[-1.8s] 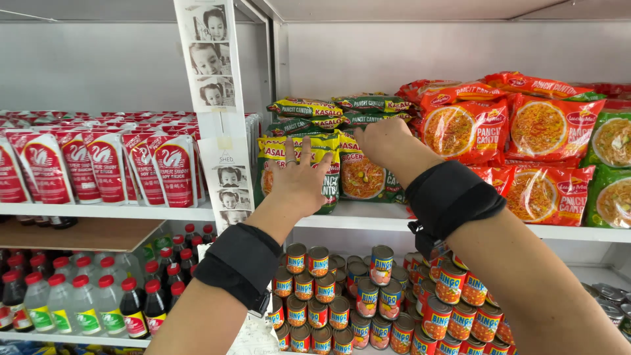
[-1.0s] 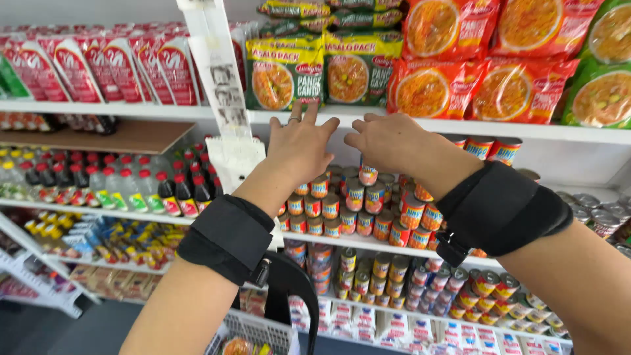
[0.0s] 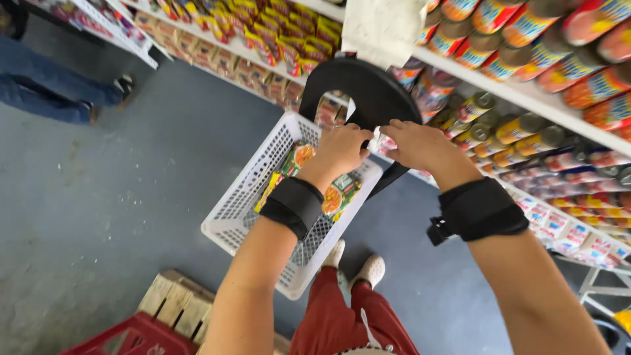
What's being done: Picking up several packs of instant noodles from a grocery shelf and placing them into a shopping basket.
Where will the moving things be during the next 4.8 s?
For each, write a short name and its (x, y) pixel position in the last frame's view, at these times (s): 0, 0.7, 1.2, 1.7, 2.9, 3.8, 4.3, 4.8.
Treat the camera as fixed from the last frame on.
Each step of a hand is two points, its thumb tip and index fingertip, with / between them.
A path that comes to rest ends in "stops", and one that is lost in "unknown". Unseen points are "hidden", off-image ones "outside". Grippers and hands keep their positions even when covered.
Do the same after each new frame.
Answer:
green and yellow pancit canton noodle pack: (338, 197) (338, 197) (328, 178) (320, 173) outside hidden hidden hidden
left hand: (366, 153)/(371, 137) (320, 188)/(318, 175) (330, 186)/(319, 168) (325, 183)/(314, 166) (587, 132)/outside unknown
right hand: (391, 155)/(382, 130) (349, 159)/(354, 136) (347, 167)/(352, 140) (347, 165)/(349, 137) (618, 132)/outside unknown

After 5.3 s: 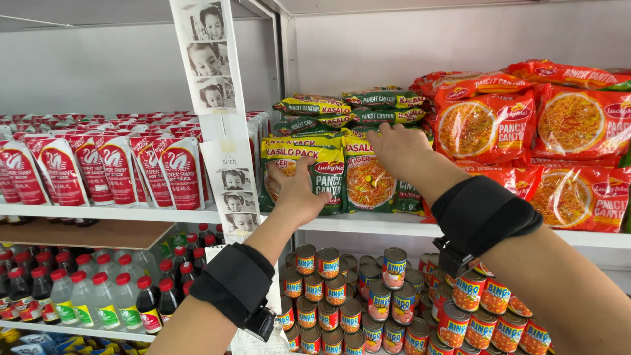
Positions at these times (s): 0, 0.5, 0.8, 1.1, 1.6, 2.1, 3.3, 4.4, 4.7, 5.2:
green and yellow pancit canton noodle pack: outside outside outside outside outside hidden outside outside outside (383, 349)
left hand: (326, 198)/(308, 159) (335, 204)/(316, 165) (341, 218)/(321, 171) (348, 244)/(324, 193) outside/(324, 300) outside outside outside outside outside/(349, 335)
right hand: (384, 154)/(377, 137) (385, 163)/(367, 127) (396, 179)/(374, 132) (397, 213)/(373, 171) outside/(348, 314) outside outside outside outside outside/(426, 333)

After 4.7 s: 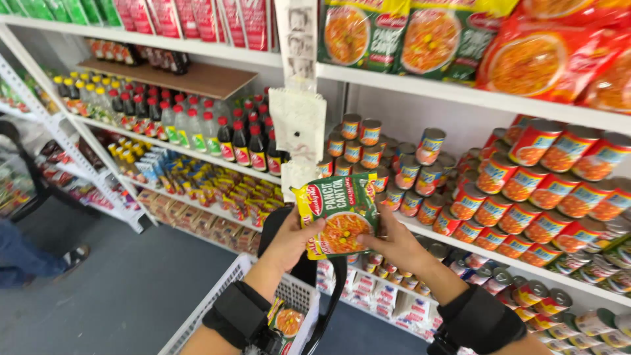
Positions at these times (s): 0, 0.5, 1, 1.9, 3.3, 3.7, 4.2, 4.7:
green and yellow pancit canton noodle pack: (337, 216) (418, 159) outside outside (360, 14) (366, 18) (363, 38) (363, 38)
left hand: (323, 220)/(321, 200) (385, 164)/(382, 141) (376, 33)/(380, 27) outside (355, 66)/(348, 39) (356, 66)/(349, 33) (361, 90)/(358, 60) (360, 177)/(357, 154)
right hand: (360, 239)/(374, 201) (442, 182)/(446, 150) (488, 11)/outside (426, 15)/outside (372, 39)/outside (405, 4)/outside (439, 37)/(429, 10) (380, 175)/(371, 151)

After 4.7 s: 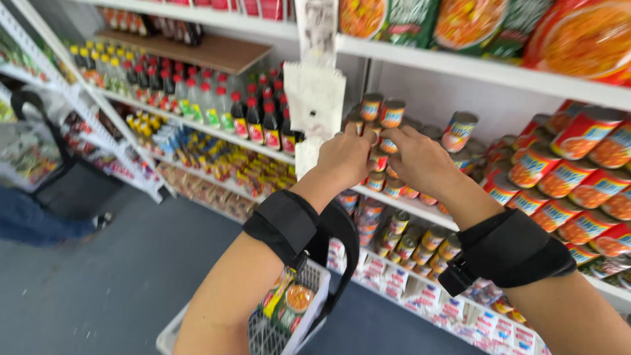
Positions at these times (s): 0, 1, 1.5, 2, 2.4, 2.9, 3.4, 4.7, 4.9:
green and yellow pancit canton noodle pack: (293, 307) (293, 307) (305, 303) (303, 305) (283, 295) (272, 243) (353, 203) outside outside
left hand: (371, 163)/(369, 138) (284, 291)/(279, 287) (293, 293)/(295, 281) (300, 297)/(292, 276) (283, 287)/(276, 270) (253, 219)/(258, 219) (345, 210)/(341, 183) outside outside
right hand: (393, 161)/(386, 135) (307, 278)/(309, 257) (310, 279)/(308, 254) (314, 278)/(311, 252) (314, 276)/(311, 253) (281, 245)/(295, 222) (374, 205)/(371, 186) outside outside

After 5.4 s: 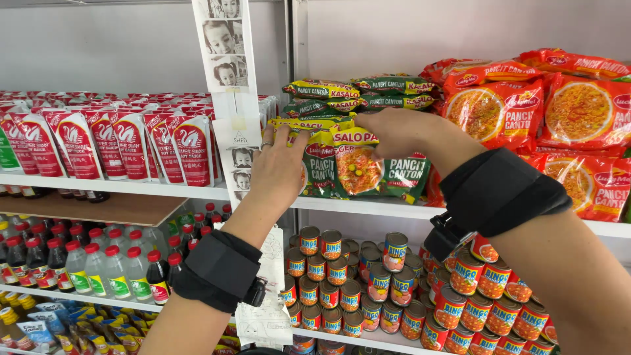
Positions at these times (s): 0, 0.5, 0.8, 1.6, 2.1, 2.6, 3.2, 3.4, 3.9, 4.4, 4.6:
green and yellow pancit canton noodle pack: (380, 163) (391, 168) (390, 166) (394, 171) (397, 166) stops
left hand: (296, 171)/(305, 133) (333, 181)/(316, 128) (347, 181)/(335, 121) (360, 203)/(376, 142) (367, 187)/(373, 128) (357, 253)/(360, 199) outside outside outside outside outside
right hand: (375, 160)/(359, 128) (389, 165)/(375, 135) (384, 166)/(373, 136) (409, 201)/(382, 143) (435, 219)/(398, 156) (421, 288)/(394, 225) outside outside outside outside outside

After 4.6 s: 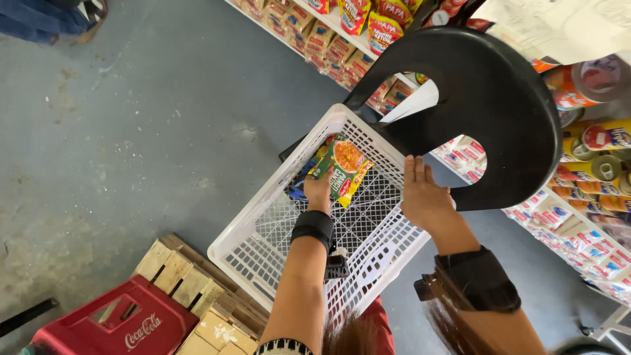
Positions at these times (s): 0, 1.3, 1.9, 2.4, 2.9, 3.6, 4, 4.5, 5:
green and yellow pancit canton noodle pack: (341, 169) outside hidden hidden hidden hidden hidden hidden hidden
left hand: (331, 167)/(320, 168) outside unknown
right hand: (408, 198)/(413, 156) outside unknown

